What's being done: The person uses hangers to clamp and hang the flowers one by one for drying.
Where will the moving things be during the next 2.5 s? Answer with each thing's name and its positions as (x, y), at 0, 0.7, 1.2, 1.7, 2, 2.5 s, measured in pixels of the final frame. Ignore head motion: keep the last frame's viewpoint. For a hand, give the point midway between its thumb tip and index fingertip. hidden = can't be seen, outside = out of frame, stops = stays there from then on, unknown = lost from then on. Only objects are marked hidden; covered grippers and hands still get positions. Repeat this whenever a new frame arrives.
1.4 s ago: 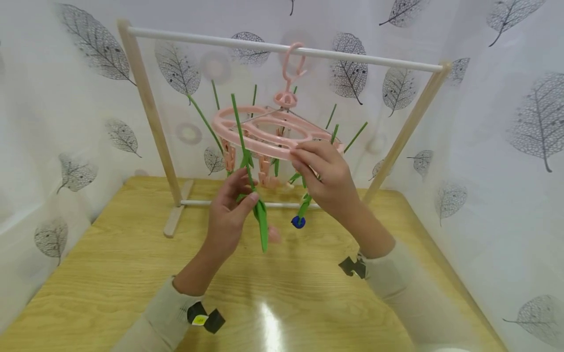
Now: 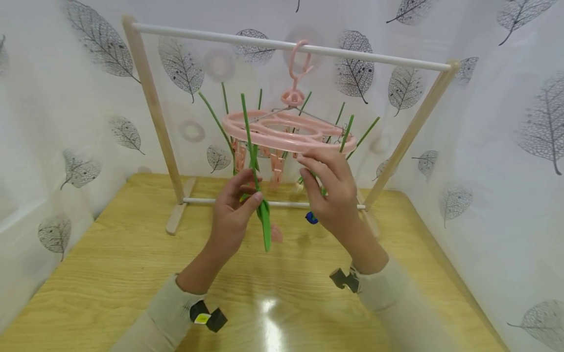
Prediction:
pink tulip with green stem: (259, 192) (262, 193) (265, 189) (277, 185) stops
left hand: (258, 184) (260, 185) (265, 180) (276, 177) (280, 179) (280, 180)
right hand: (298, 163) (282, 175) (284, 171) (295, 163) stops

